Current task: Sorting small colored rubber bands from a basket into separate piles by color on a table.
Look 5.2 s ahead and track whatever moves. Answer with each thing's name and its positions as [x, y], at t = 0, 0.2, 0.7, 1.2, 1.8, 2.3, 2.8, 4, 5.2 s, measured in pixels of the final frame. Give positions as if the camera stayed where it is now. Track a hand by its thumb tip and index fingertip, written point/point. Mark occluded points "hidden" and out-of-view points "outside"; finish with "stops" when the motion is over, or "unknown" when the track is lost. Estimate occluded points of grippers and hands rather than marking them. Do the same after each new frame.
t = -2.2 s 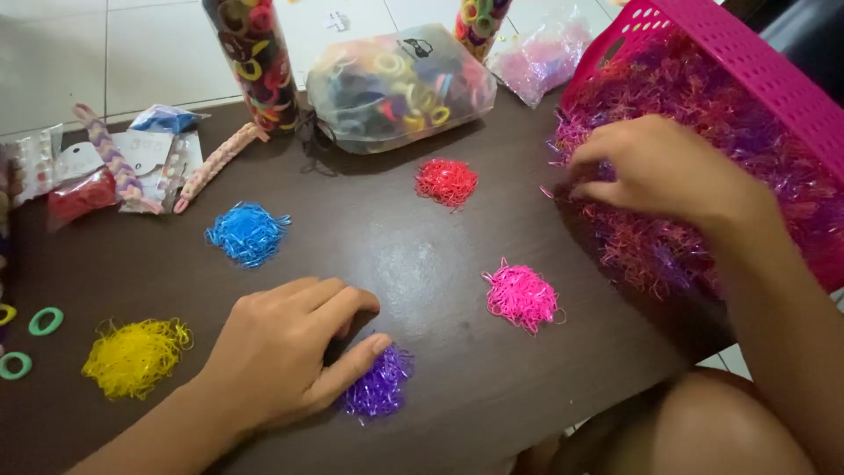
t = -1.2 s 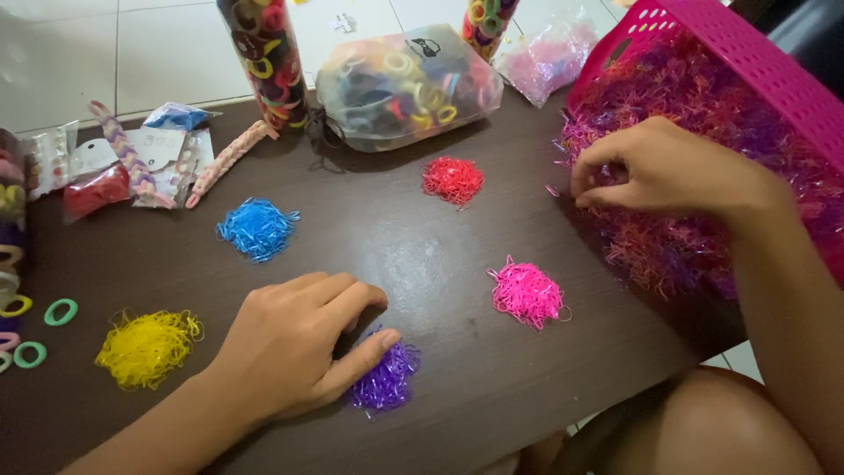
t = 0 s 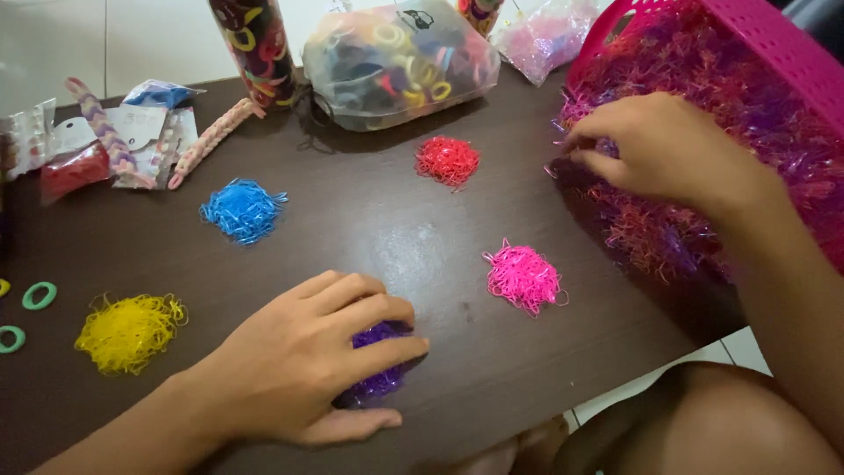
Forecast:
small pink rubber band: [549, 172] [544, 168] [515, 199] [513, 200] [517, 204] [479, 237] hidden hidden hidden
left hand: [398, 413]/[423, 348] [398, 410]/[420, 348] [391, 405]/[410, 348] [394, 413]/[407, 348] [395, 409]/[409, 347] [395, 413]/[412, 347] [397, 411]/[416, 342] [368, 363]/[392, 289] [368, 380]/[384, 335]
right hand: [592, 161]/[571, 141] [561, 178]/[558, 155] [550, 188]/[525, 191] [536, 205]/[534, 196] [538, 212]/[525, 202] [528, 231]/[485, 231] [577, 304]/[503, 240] [598, 153]/[584, 130] [567, 128]/[563, 108]

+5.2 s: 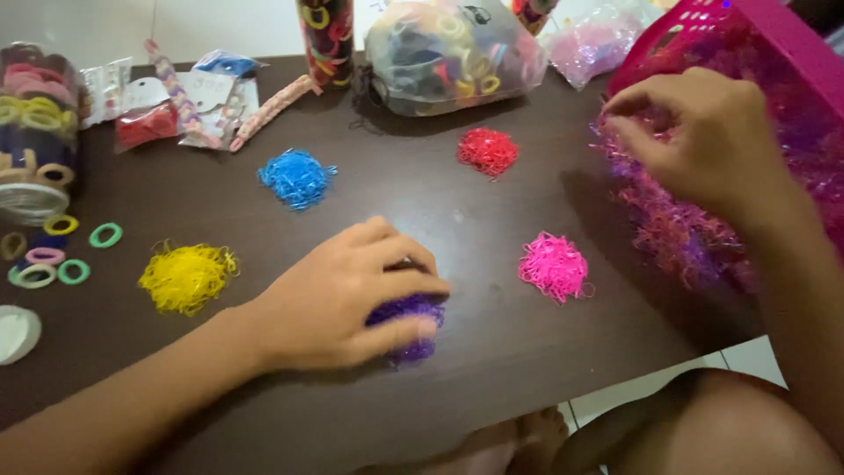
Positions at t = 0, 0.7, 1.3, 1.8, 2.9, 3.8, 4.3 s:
small yellow rubber band: hidden hidden hidden hidden hidden [501, 230] [401, 284]
left hand: [429, 329]/[441, 294] [419, 387]/[448, 331] [420, 389]/[451, 334] [422, 389]/[454, 333] [423, 391]/[454, 332] [421, 293]/[424, 257] [402, 286]/[402, 274]
right hand: [620, 125]/[619, 105] [634, 136]/[618, 121] [647, 156]/[639, 131] [647, 151]/[642, 138] [627, 167]/[621, 150] [523, 233]/[510, 216] [447, 286]/[429, 267]

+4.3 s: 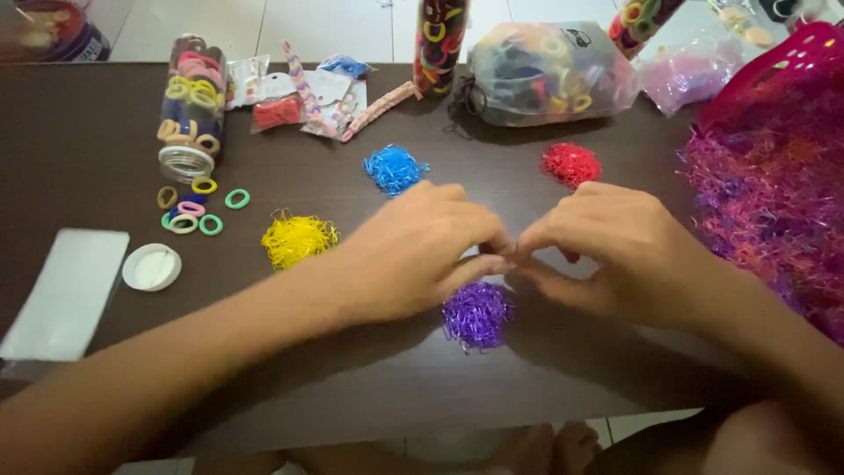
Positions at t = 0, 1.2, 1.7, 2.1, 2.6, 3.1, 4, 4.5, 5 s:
small yellow rubber band: [512, 259] [334, 225] hidden hidden hidden [339, 242] stops
left hand: [497, 268]/[496, 258] [315, 211]/[307, 220] [359, 221]/[325, 225] [358, 213]/[327, 221] [417, 240]/[381, 236] [482, 288]/[446, 293] [503, 345]/[518, 308] stops
right hand: [532, 275]/[523, 254] [563, 243]/[552, 226] [573, 238]/[558, 214] [654, 176]/[651, 151] [738, 143]/[714, 137] [686, 175]/[703, 163] [721, 146]/[720, 137] [703, 208]/[706, 197] [711, 199]/[712, 198]

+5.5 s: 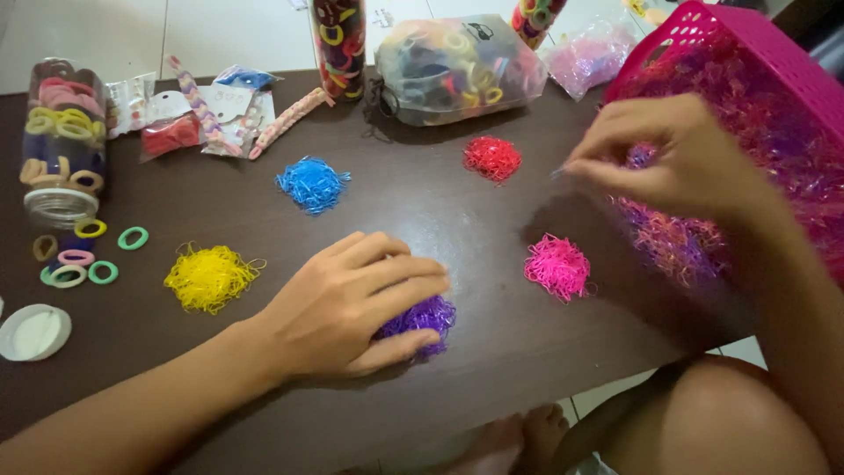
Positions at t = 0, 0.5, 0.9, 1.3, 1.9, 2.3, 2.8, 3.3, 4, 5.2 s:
small blue rubber band: [558, 173] [427, 260] [296, 150] hidden hidden hidden hidden hidden hidden hidden
small red rubber band: hidden hidden hidden hidden hidden hidden hidden hidden [589, 135] [514, 129]
left hand: [434, 334]/[446, 284] [424, 320]/[427, 269] [282, 147]/[284, 142] [294, 149]/[286, 142] [335, 198]/[347, 146] [339, 215]/[353, 168] [337, 216]/[349, 163] [338, 220]/[352, 163] [382, 267]/[404, 242] [381, 269]/[402, 245]
right hand: [576, 175]/[576, 177] [444, 264]/[443, 259] [469, 245]/[462, 237] [472, 246]/[462, 239] [520, 185]/[513, 179] [619, 124]/[610, 108] [624, 129]/[618, 117] [629, 160]/[610, 131] [606, 144]/[593, 122] [526, 132]/[521, 122]

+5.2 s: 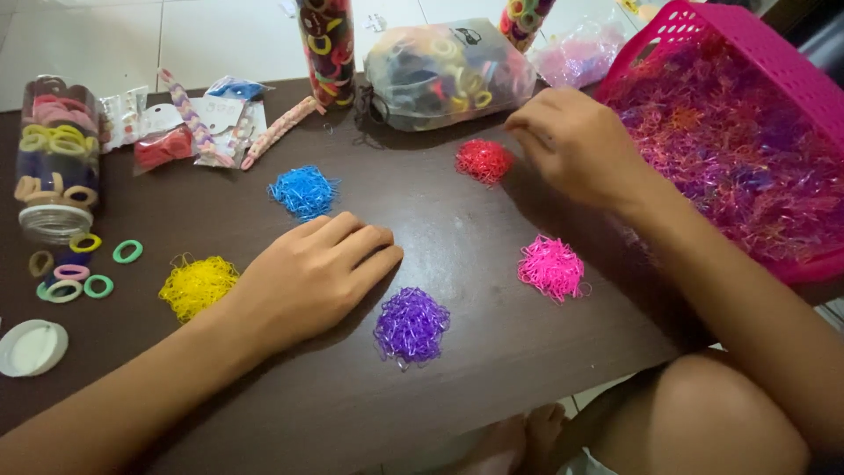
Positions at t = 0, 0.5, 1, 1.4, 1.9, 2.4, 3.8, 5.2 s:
right hand: [516, 133]/[511, 124] [467, 192]/[456, 134] [485, 171]/[468, 113] [564, 179]/[546, 128] [480, 192]/[450, 140] [552, 134]/[499, 105] [567, 179]/[555, 167] [655, 155]/[633, 138]

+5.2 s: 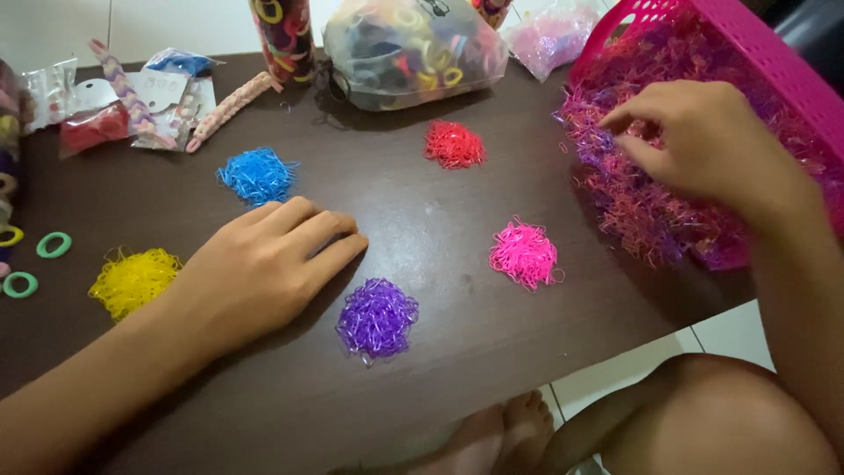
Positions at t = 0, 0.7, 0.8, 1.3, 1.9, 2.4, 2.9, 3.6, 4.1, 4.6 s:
small purple rubber band: hidden [556, 112] [557, 111] [489, 169] hidden hidden hidden hidden hidden hidden
small purple rubber band: hidden hidden hidden hidden hidden hidden hidden hidden [584, 120] [377, 295]
left hand: [334, 263]/[360, 239] [336, 264]/[362, 239] [336, 266]/[362, 240] [339, 263]/[361, 238] [382, 345]/[393, 248] [385, 374]/[416, 305] [386, 372]/[420, 315] [385, 373]/[418, 315] [386, 387]/[418, 305] [366, 310]/[367, 277]
right hand: [634, 139]/[612, 121] [560, 115]/[568, 95] [562, 111]/[571, 93] [505, 175]/[495, 160] [461, 199]/[442, 190] [605, 95]/[600, 70] [619, 131]/[613, 111] [598, 130]/[599, 114] [605, 116]/[606, 103] [394, 293]/[400, 293]

